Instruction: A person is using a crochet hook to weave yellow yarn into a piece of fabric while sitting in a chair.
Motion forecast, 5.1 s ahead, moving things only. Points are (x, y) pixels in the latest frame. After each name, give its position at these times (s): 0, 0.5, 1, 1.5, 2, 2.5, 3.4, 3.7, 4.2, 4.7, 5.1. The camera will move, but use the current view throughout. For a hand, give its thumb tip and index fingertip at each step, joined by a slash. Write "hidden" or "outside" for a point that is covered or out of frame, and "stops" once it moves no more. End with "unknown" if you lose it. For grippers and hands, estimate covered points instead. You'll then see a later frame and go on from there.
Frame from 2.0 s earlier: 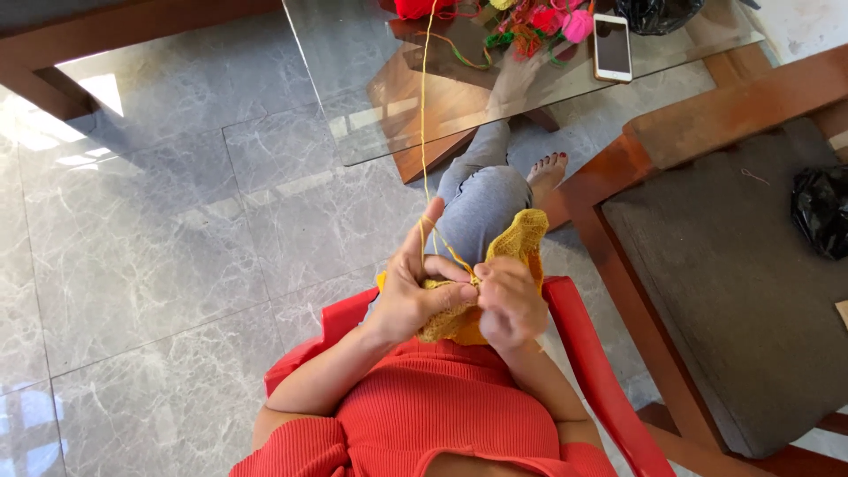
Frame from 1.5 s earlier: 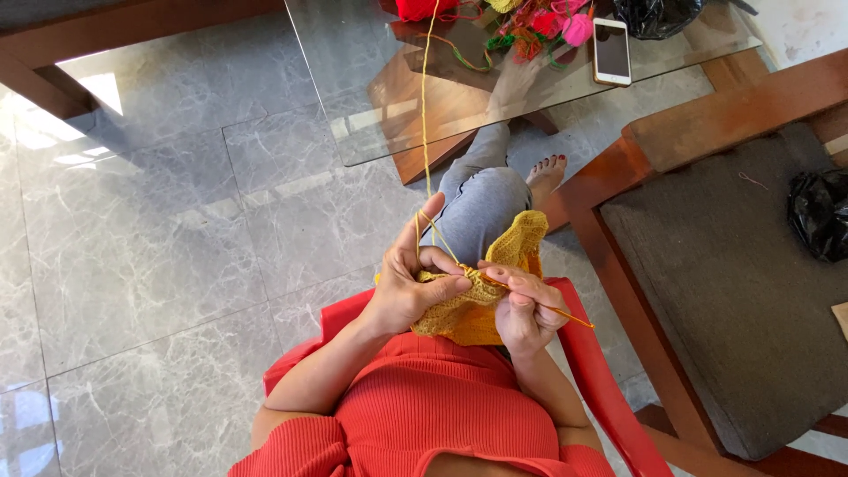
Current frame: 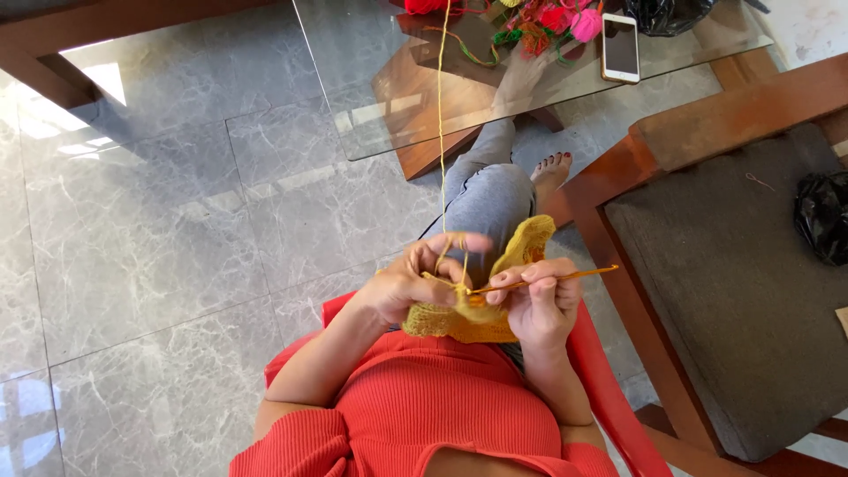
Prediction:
orange crochet hook: (543, 280) (498, 316) (548, 263) (550, 278) (550, 295) (509, 307) (498, 302) (517, 298) (542, 317) (518, 300) (562, 284)
left hand: (455, 302)/(481, 238) (481, 292)/(447, 207) (473, 293)/(472, 223) (468, 292)/(470, 223) (467, 288)/(472, 234) (478, 296)/(474, 225) (482, 282)/(471, 222) (477, 285)/(470, 226) (469, 284)/(469, 253) (473, 291)/(467, 263) (447, 262)/(431, 281)
right hand: (549, 282)/(528, 279) (479, 298)/(480, 290) (559, 263)/(540, 261) (552, 276)/(533, 274) (534, 288)/(519, 285) (492, 299)/(491, 292) (479, 284)/(481, 278) (503, 294)/(498, 279) (540, 312)/(529, 301) (517, 300)/(505, 291) (573, 283)/(550, 283)

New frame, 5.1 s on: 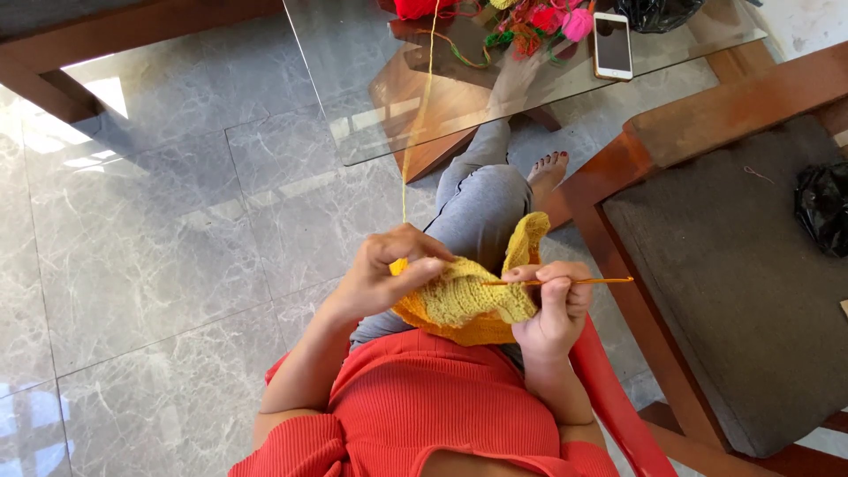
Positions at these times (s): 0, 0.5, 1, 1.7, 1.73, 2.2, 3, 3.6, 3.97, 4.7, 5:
orange crochet hook: (556, 281) (533, 310) (495, 315) (541, 302) (541, 304) (538, 312) (542, 288) (509, 317) (494, 308) (542, 278) (541, 294)
left hand: (440, 262)/(425, 282) (478, 300)/(400, 193) (474, 305)/(424, 200) (461, 313)/(450, 203) (460, 314)/(455, 207) (460, 307)/(451, 206) (459, 303)/(449, 204) (475, 309)/(438, 205) (475, 296)/(415, 199) (468, 304)/(440, 202) (465, 301)/(442, 205)
right hand: (566, 280)/(545, 280) (522, 305)/(512, 297) (482, 310)/(480, 302) (547, 306)/(530, 294) (545, 308)/(527, 295) (535, 312)/(521, 296) (555, 291)/(532, 289) (500, 311)/(497, 304) (475, 295)/(477, 288) (556, 278)/(535, 277) (544, 294)/(524, 289)

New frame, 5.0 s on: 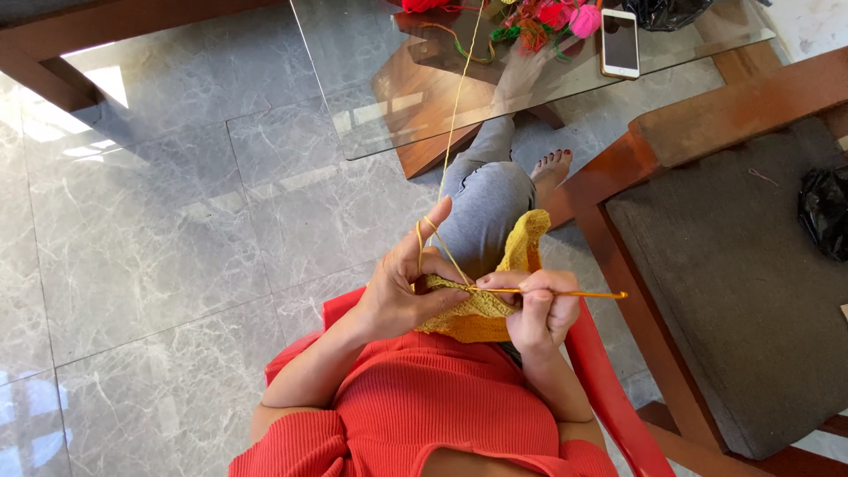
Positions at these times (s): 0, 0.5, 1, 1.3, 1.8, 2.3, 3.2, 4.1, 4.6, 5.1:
orange crochet hook: (546, 293) (547, 296) (536, 308) (512, 335) (503, 316) (546, 297) (515, 294) (504, 304) (523, 309) (532, 317)
left hand: (468, 299)/(447, 201) (470, 299)/(455, 207) (463, 289)/(453, 212) (463, 278)/(460, 228) (472, 300)/(459, 205) (464, 297)/(461, 215) (471, 291)/(455, 207) (478, 295)/(469, 223) (463, 281)/(453, 213) (444, 297)/(470, 249)
right hand: (549, 293)/(528, 288) (548, 297)/(527, 293) (511, 300)/(502, 295) (484, 321)/(490, 307) (487, 319)/(484, 304) (550, 292)/(534, 296) (521, 307)/(496, 286) (480, 288)/(480, 282) (513, 307)/(505, 292) (532, 319)/(513, 306)

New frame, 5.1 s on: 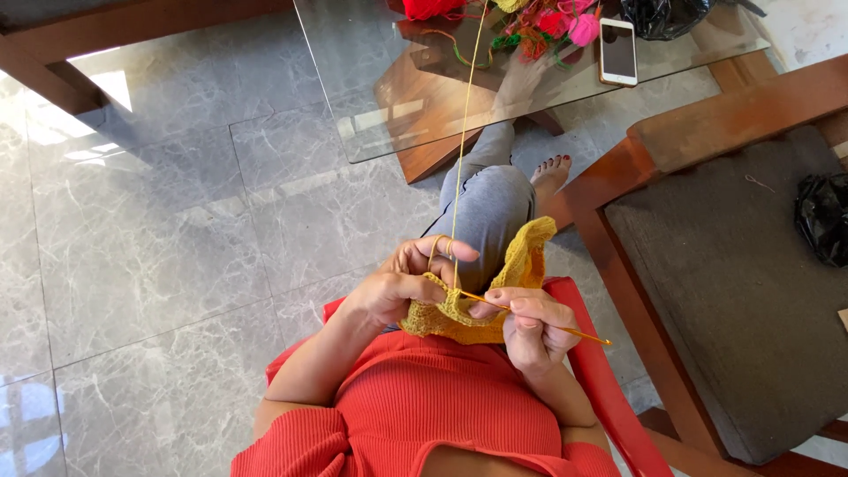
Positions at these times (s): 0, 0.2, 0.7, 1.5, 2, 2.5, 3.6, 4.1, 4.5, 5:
orange crochet hook: (533, 318) (526, 325) (530, 322) (527, 328) (541, 316) (511, 311) (546, 295) (495, 303) (544, 300) (527, 294)
left hand: (445, 299)/(471, 252) (453, 292)/(465, 238) (451, 295)/(469, 247) (462, 293)/(463, 230) (460, 296)/(468, 246) (470, 289)/(462, 222) (464, 286)/(472, 240) (470, 287)/(463, 227) (465, 288)/(463, 244) (473, 286)/(461, 218)
right hand: (532, 320)/(513, 307) (519, 326)/(515, 311) (527, 326)/(514, 312) (520, 332)/(516, 316) (536, 312)/(524, 307) (504, 298)/(499, 300) (541, 291)/(529, 278) (483, 298)/(480, 292) (550, 296)/(538, 290) (522, 295)/(507, 284)

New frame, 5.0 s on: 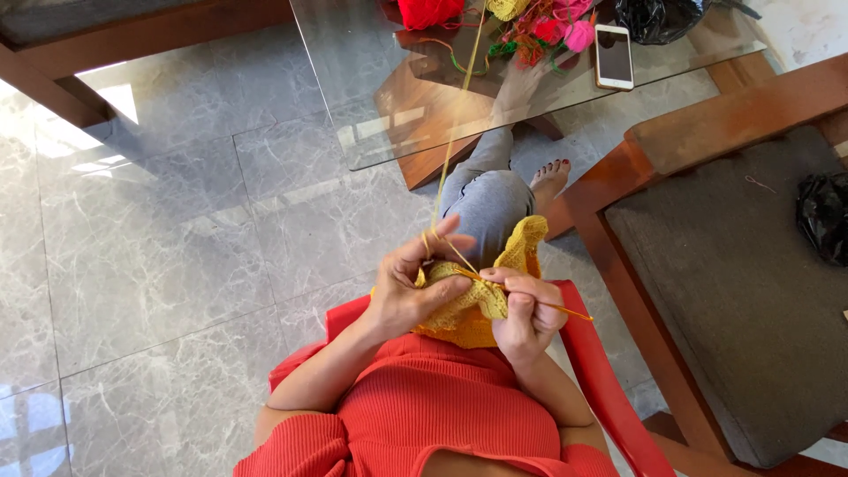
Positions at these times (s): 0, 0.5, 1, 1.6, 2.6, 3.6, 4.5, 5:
orange crochet hook: (525, 295) (495, 310) (531, 308) (536, 299) (523, 295) (527, 321) (501, 300) (509, 289)
left hand: (471, 288)/(459, 221) (474, 294)/(447, 208) (459, 284)/(442, 208) (453, 281)/(454, 228) (463, 284)/(449, 218) (461, 292)/(460, 227) (471, 300)/(463, 241) (467, 290)/(462, 233)
right hand: (520, 296)/(505, 286) (477, 302)/(476, 294) (533, 304)/(520, 291) (534, 294)/(517, 294) (520, 298)/(509, 283) (525, 321)/(519, 306) (493, 298)/(488, 293) (504, 290)/(498, 288)

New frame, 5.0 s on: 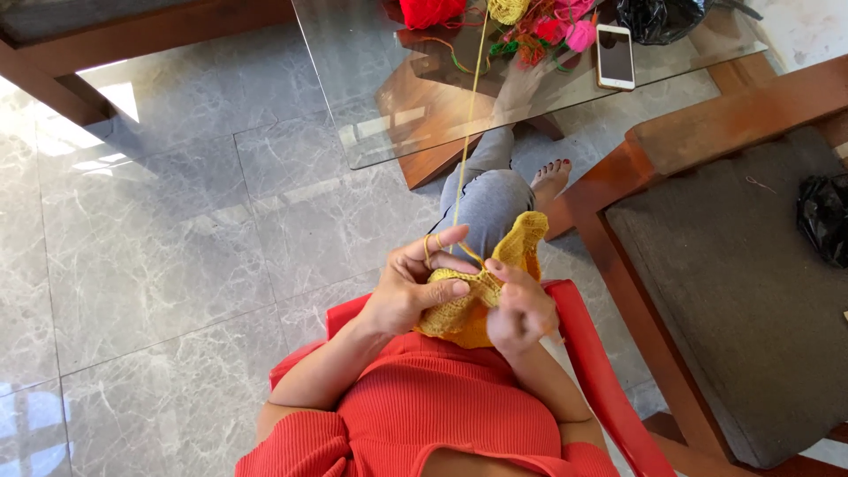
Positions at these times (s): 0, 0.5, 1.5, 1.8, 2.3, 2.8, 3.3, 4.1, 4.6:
orange crochet hook: (509, 289) (539, 281) (493, 308) (529, 323) (527, 304) (511, 282) (489, 310) (546, 309) (541, 303)
left hand: (467, 290)/(463, 232) (464, 294)/(467, 240) (471, 293)/(465, 230) (466, 291)/(464, 237) (470, 292)/(471, 251) (446, 293)/(454, 230) (469, 284)/(412, 194) (468, 299)/(441, 195) (460, 296)/(455, 215)
right hand: (504, 290)/(498, 287) (553, 280)/(534, 278) (479, 296)/(481, 291) (526, 326)/(519, 309) (519, 296)/(505, 292) (519, 278)/(503, 276) (474, 298)/(472, 292) (549, 302)/(539, 297) (542, 296)/(530, 301)

